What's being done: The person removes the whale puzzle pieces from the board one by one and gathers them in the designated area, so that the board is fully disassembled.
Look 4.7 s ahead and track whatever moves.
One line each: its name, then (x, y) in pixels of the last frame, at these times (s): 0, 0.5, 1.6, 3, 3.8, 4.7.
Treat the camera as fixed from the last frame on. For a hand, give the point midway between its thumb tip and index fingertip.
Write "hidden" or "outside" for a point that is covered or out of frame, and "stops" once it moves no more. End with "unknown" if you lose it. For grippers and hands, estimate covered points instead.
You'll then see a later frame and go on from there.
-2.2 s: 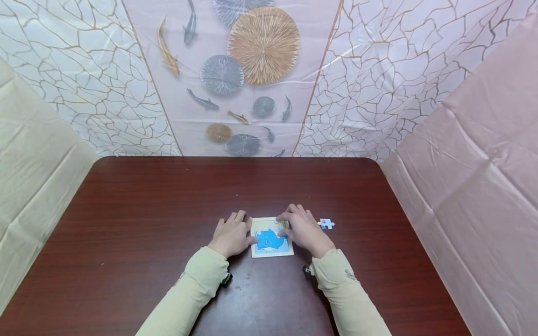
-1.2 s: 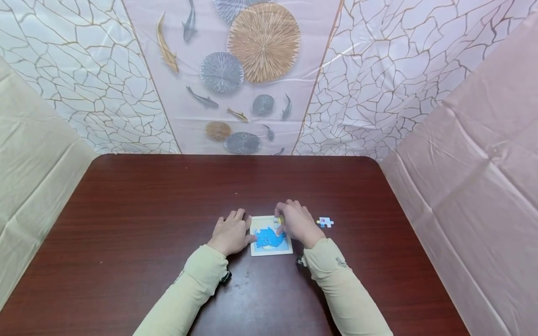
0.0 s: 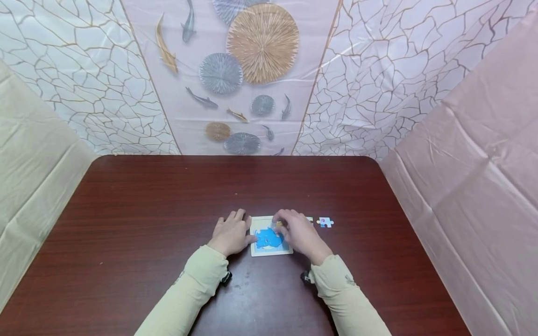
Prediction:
puzzle corner piece with yellow sun: (277, 225) (314, 209) (343, 219) (342, 222) hidden (342, 223)
right hand: (281, 225) (315, 208) (347, 216) (348, 221) (330, 213) (267, 234)

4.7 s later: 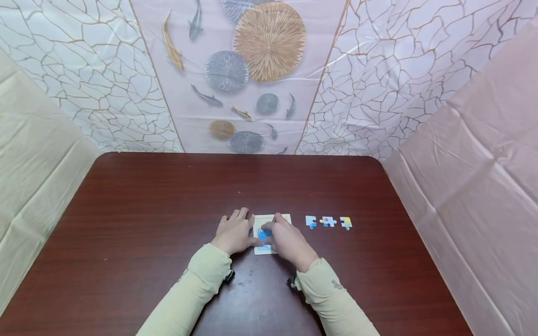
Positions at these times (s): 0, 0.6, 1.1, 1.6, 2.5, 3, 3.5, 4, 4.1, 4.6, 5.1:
puzzle edge piece with whale head: (263, 233) (263, 233) (263, 233) (262, 232) (262, 233) (265, 235) (286, 232) (320, 236) (315, 238) stops
right hand: (270, 233) (270, 232) (267, 231) (267, 232) (268, 231) (270, 234) (289, 233) (323, 234) (320, 235) stops

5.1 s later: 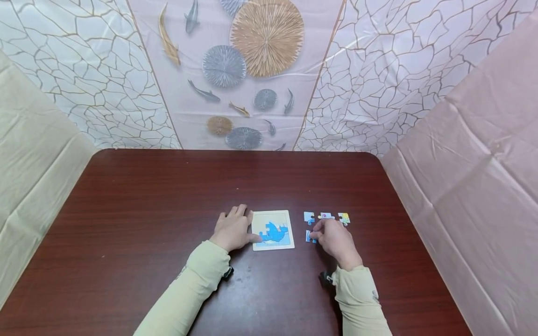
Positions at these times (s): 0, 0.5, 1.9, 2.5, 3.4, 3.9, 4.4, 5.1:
right hand: (317, 233) (316, 231) (289, 221) (275, 224) stops

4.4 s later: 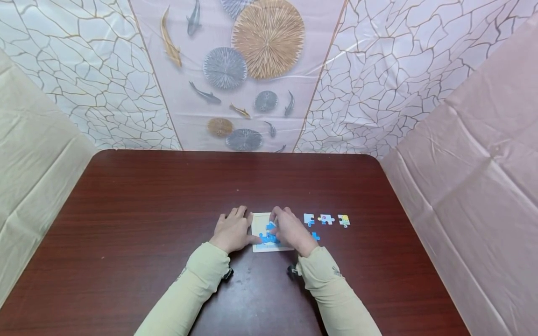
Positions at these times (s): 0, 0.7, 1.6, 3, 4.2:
blue puzzle piece with whale body: (272, 229) (272, 228) (313, 222) (329, 236) (328, 236)
right hand: (278, 227) (277, 226) (317, 218) (336, 233) (335, 233)

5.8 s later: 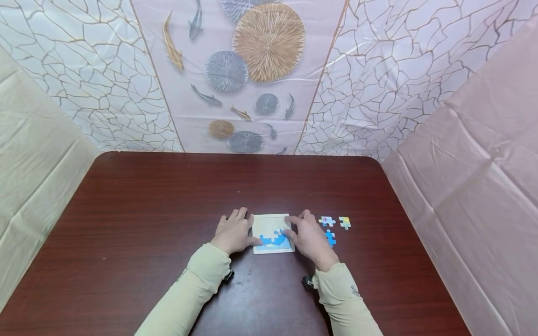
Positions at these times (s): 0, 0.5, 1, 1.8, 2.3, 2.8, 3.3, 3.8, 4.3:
puzzle edge piece with whale tail: (282, 232) (283, 232) (283, 232) (283, 232) (283, 234) (282, 234) (282, 232) (280, 233) (302, 227)
right hand: (290, 225) (288, 229) (288, 232) (289, 232) (291, 235) (290, 235) (288, 234) (284, 234) (307, 226)

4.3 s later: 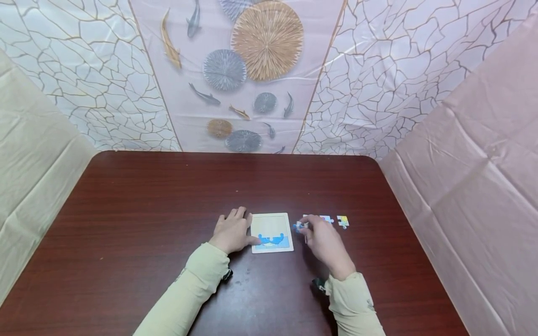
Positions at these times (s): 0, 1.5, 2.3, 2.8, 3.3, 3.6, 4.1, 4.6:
puzzle edge piece with whale tail: (300, 226) (346, 240) stops
right hand: (305, 225) (353, 238) stops

